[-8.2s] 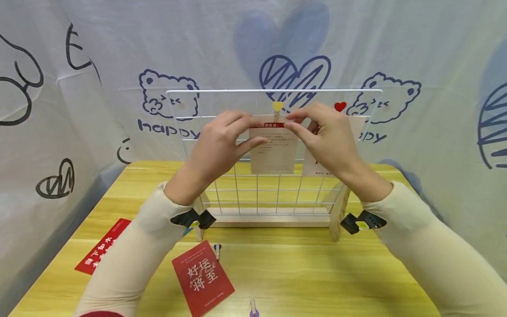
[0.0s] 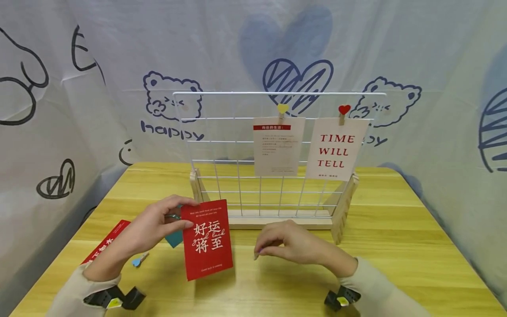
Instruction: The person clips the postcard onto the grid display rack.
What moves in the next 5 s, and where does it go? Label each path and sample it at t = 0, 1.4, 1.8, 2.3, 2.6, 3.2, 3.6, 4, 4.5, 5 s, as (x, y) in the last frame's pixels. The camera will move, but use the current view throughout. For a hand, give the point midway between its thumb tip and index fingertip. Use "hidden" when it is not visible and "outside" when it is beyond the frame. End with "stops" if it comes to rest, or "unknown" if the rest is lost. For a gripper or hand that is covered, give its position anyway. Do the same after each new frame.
red good luck postcard: (208, 239) (216, 199) (219, 187) (218, 174) (220, 163) (219, 153) (221, 148) stops
purple heart clothespin: (257, 255) (246, 183) (241, 168) (237, 154) (238, 141) (231, 121) (229, 113) (226, 109) stops
left hand: (198, 213) (200, 175) (201, 164) (201, 153) (203, 143) (203, 132) (205, 128) stops
right hand: (255, 249) (247, 178) (243, 162) (238, 148) (238, 134) (230, 112) (228, 105) (224, 102) stops

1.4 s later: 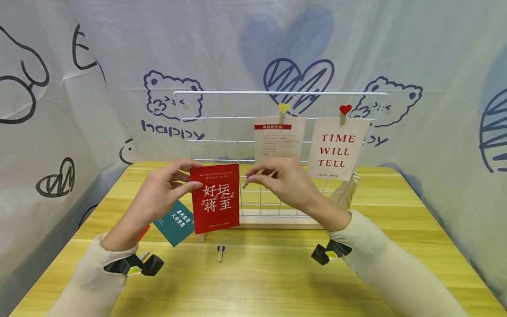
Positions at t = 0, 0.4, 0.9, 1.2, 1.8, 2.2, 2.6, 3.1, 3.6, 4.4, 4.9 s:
red good luck postcard: (216, 198) (219, 186) (219, 173) (221, 162) (220, 152) (222, 147) stops
purple heart clothespin: (246, 182) (242, 167) (237, 154) (238, 141) (232, 120) (230, 113) (227, 109) (226, 111) stops
left hand: (201, 174) (201, 164) (202, 152) (204, 143) (204, 131) (206, 127) stops
right hand: (247, 177) (244, 161) (239, 147) (238, 134) (231, 112) (229, 104) (225, 101) (223, 102) (224, 104) (219, 107) (221, 108)

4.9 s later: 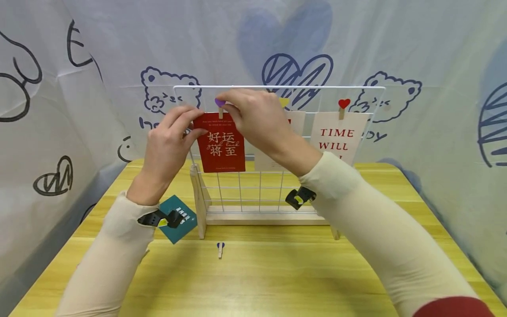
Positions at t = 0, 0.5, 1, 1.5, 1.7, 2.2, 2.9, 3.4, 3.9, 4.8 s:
left hand: (205, 123) (202, 124) (197, 133) (193, 144) (189, 148) (178, 163) (175, 176) (175, 186) (178, 194) (179, 204)
right hand: (219, 105) (222, 111) (230, 124) (234, 132) (234, 141) (231, 177) (231, 208) (228, 222) (223, 236) (219, 244)

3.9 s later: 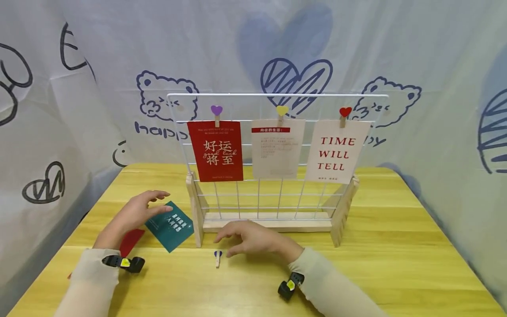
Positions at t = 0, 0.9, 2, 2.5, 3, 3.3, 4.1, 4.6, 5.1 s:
teal postcard: (170, 225) (171, 225) (169, 235) (168, 235) (163, 237) (159, 239) (167, 234) (185, 226) (207, 227)
dark blue heart clothespin: (218, 258) (218, 257) (220, 261) (221, 260) (223, 250) (225, 249) (238, 240) (254, 230) (268, 223)
left hand: (174, 200) (176, 210) (173, 219) (169, 214) (161, 211) (158, 213) (167, 206) (179, 201) (196, 204)
right hand: (221, 244) (217, 252) (219, 256) (221, 254) (223, 247) (224, 243) (238, 232) (252, 223) (265, 215)

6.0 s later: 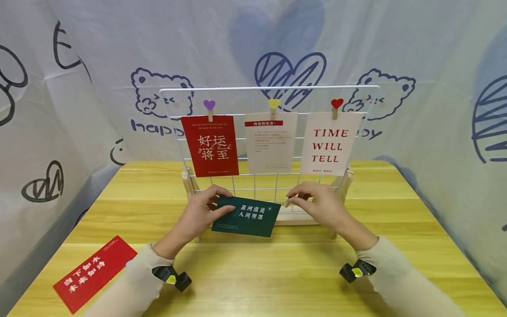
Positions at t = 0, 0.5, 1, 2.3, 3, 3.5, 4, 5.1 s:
teal postcard: (246, 217) (266, 214) (283, 208) (299, 198) stops
dark blue heart clothespin: (288, 203) (298, 197) (306, 191) (311, 185) (307, 186) stops
left hand: (232, 200) (252, 198) (268, 195) (284, 190) (284, 192) (284, 192) (285, 191) (279, 191)
right hand: (285, 197) (296, 192) (305, 186) (310, 179) (306, 181) stops

